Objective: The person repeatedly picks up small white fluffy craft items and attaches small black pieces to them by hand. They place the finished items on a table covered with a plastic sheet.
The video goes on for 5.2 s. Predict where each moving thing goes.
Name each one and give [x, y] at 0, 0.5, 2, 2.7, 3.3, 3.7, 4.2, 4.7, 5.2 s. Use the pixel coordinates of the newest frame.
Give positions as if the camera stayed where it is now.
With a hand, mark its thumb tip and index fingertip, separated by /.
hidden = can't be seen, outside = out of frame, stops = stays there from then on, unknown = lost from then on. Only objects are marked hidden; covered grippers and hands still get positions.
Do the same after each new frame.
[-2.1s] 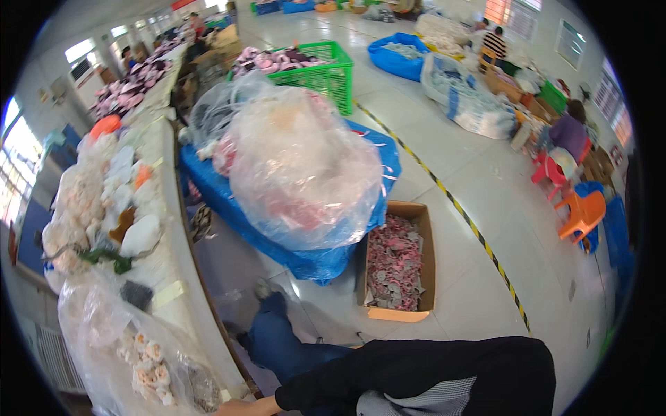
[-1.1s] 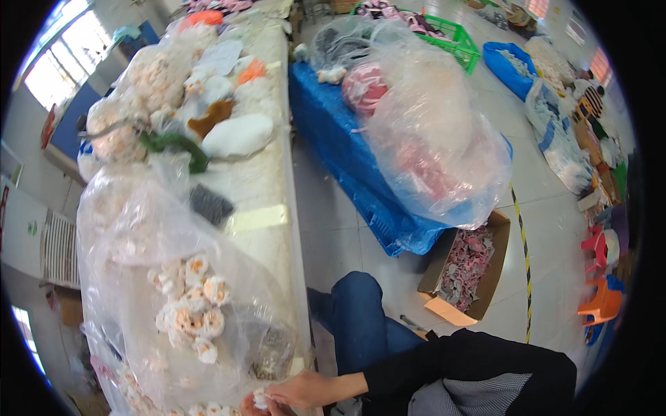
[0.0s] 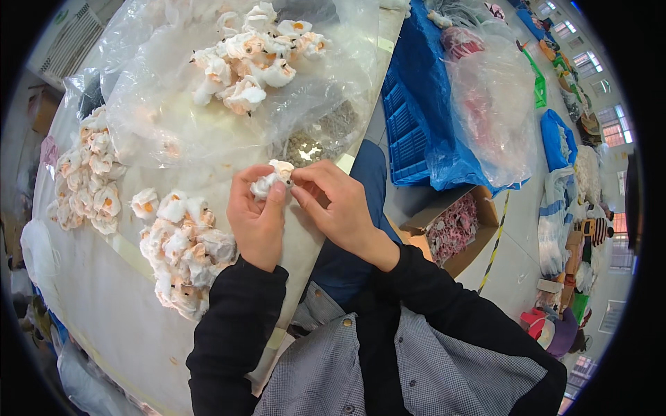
small white and peach plush piece: [272, 180] [282, 188] [290, 193] [297, 221] [287, 207] [286, 206] [286, 206] [284, 207] [280, 210]
left hand: [280, 184]/[268, 171] [285, 186]/[277, 174] [295, 198]/[293, 178] [308, 212]/[307, 213] [294, 195]/[293, 202] [295, 194]/[293, 200] [293, 192]/[293, 196] [290, 192]/[291, 196] [285, 196]/[288, 199]
right hand: [296, 192]/[296, 175] [300, 182]/[298, 176] [311, 188]/[314, 180] [314, 203]/[315, 199] [302, 142]/[301, 131] [298, 153]/[298, 144] [308, 150]/[306, 142] [295, 158]/[293, 148] [300, 173]/[299, 174]

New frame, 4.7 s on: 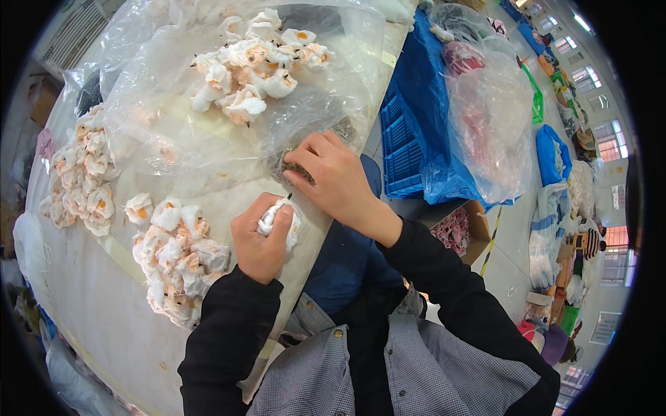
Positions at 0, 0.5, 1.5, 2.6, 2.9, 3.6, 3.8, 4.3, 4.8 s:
small white and peach plush piece: [279, 219] [276, 223] [289, 229] [296, 232] [298, 234] [291, 221] [194, 84] stops
left hand: [286, 206]/[287, 210] [281, 210]/[283, 213] [298, 218]/[297, 219] [306, 225]/[305, 221] [309, 231]/[309, 223] [318, 211]/[314, 197] [204, 82]/[181, 45] [77, 216]/[72, 204] [136, 210]/[128, 198]
right hand: [293, 171]/[291, 162] [297, 189]/[296, 189] [311, 212]/[310, 205] [317, 221]/[321, 214] [316, 224]/[321, 218] [365, 223]/[362, 221] [392, 218]/[384, 217] [339, 215]/[336, 227] [265, 224]/[274, 229]

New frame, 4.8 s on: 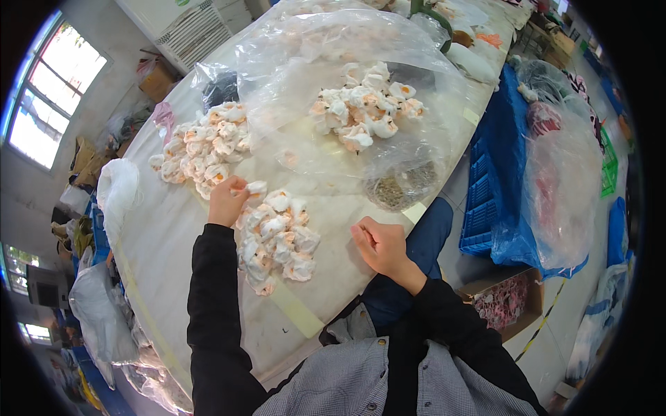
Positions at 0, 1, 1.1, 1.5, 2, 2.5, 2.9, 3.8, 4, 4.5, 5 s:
small white plush piece with orange spot: [255, 189] [381, 226] [381, 228] [384, 235] [389, 245] [390, 249] [386, 243] [384, 217] [379, 235] [373, 233] [374, 229]
left hand: [248, 190]/[242, 180] [370, 233]/[375, 215] [371, 234]/[376, 215] [377, 237]/[379, 223] [382, 245]/[387, 231] [379, 249]/[387, 236] [382, 246]/[384, 235] [379, 228]/[380, 206] [386, 238]/[388, 223] [381, 234]/[382, 225] [380, 226]/[381, 221]
right hand: [353, 229]/[359, 236] [386, 235]/[387, 218] [387, 237]/[387, 219] [390, 241]/[391, 227] [402, 233]/[400, 226] [401, 235]/[397, 238] [400, 236]/[395, 242] [397, 226]/[399, 222] [390, 230]/[391, 224] [386, 226]/[387, 222] [387, 221]/[388, 219]

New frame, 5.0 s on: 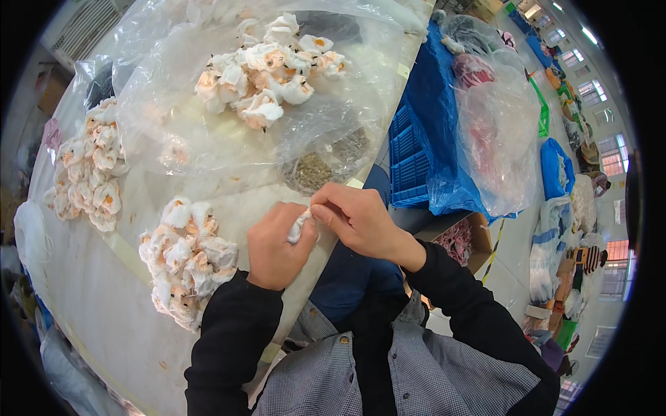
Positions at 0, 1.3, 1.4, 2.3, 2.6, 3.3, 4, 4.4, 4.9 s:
small white plush piece with orange spot: [301, 226] [295, 224] [293, 225] [306, 238] [307, 239] [304, 205] [308, 227] [308, 234] [299, 233]
left hand: [307, 218]/[306, 212] [299, 214]/[298, 217] [298, 214]/[298, 216] [311, 229]/[313, 224] [312, 235]/[313, 226] [300, 225]/[301, 204] [317, 230]/[318, 212] [317, 230]/[318, 226] [301, 224]/[300, 226]
right hand: [315, 211]/[315, 208] [312, 191]/[311, 192] [309, 196]/[307, 195] [324, 225]/[330, 217] [322, 227]/[328, 220] [321, 220]/[322, 209] [322, 222]/[324, 217] [322, 226]/[323, 221] [335, 187]/[340, 183]

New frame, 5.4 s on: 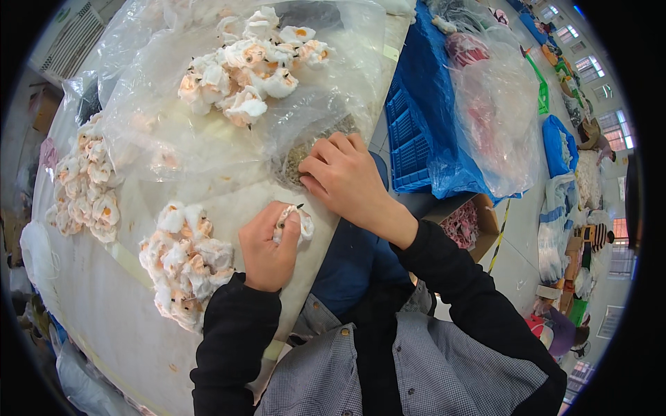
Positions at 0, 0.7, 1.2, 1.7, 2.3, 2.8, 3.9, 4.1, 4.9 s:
small white plush piece with orange spot: [295, 223] [294, 222] [294, 224] [296, 222] [304, 221] [276, 180] [209, 37] stops
small white and peach plush piece: hidden hidden hidden hidden hidden hidden [323, 186] [321, 199] [312, 227]
left hand: [293, 215]/[297, 218] [292, 211]/[291, 207] [299, 213]/[299, 208] [301, 214]/[302, 210] [307, 219]/[312, 209] [272, 210]/[260, 187] [316, 199]/[309, 175] [321, 207]/[319, 185] [323, 226]/[318, 220]
right hand: [308, 179]/[308, 172] [309, 177]/[310, 170] [313, 200]/[303, 199] [311, 213]/[311, 205] [316, 218]/[319, 211] [300, 182]/[303, 175] [339, 212]/[344, 199] [336, 210]/[339, 204] [325, 218]/[326, 213]

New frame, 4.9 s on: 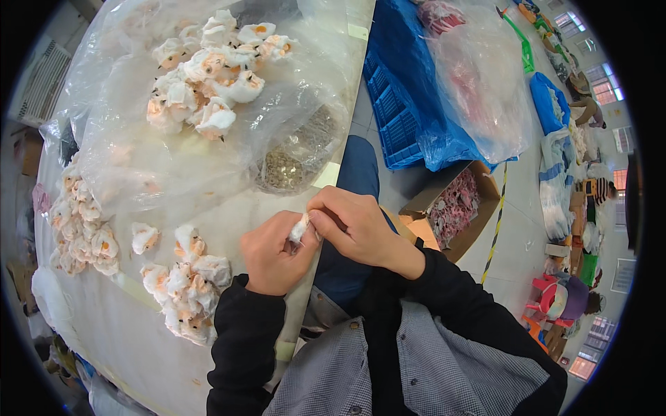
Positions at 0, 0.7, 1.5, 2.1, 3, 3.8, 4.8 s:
small white and peach plush piece: [301, 230] [262, 229] [258, 226] [259, 227] [261, 226] [264, 224] [279, 227]
left hand: [311, 226]/[305, 221] [261, 219]/[261, 224] [258, 214]/[259, 223] [258, 215]/[259, 223] [260, 213]/[262, 218] [262, 214]/[264, 218] [279, 224]/[278, 220]
right hand: [311, 218]/[312, 213] [279, 192]/[282, 184] [276, 181]/[276, 174] [279, 182]/[278, 174] [285, 177]/[279, 166] [280, 173]/[280, 165] [285, 216]/[284, 211]

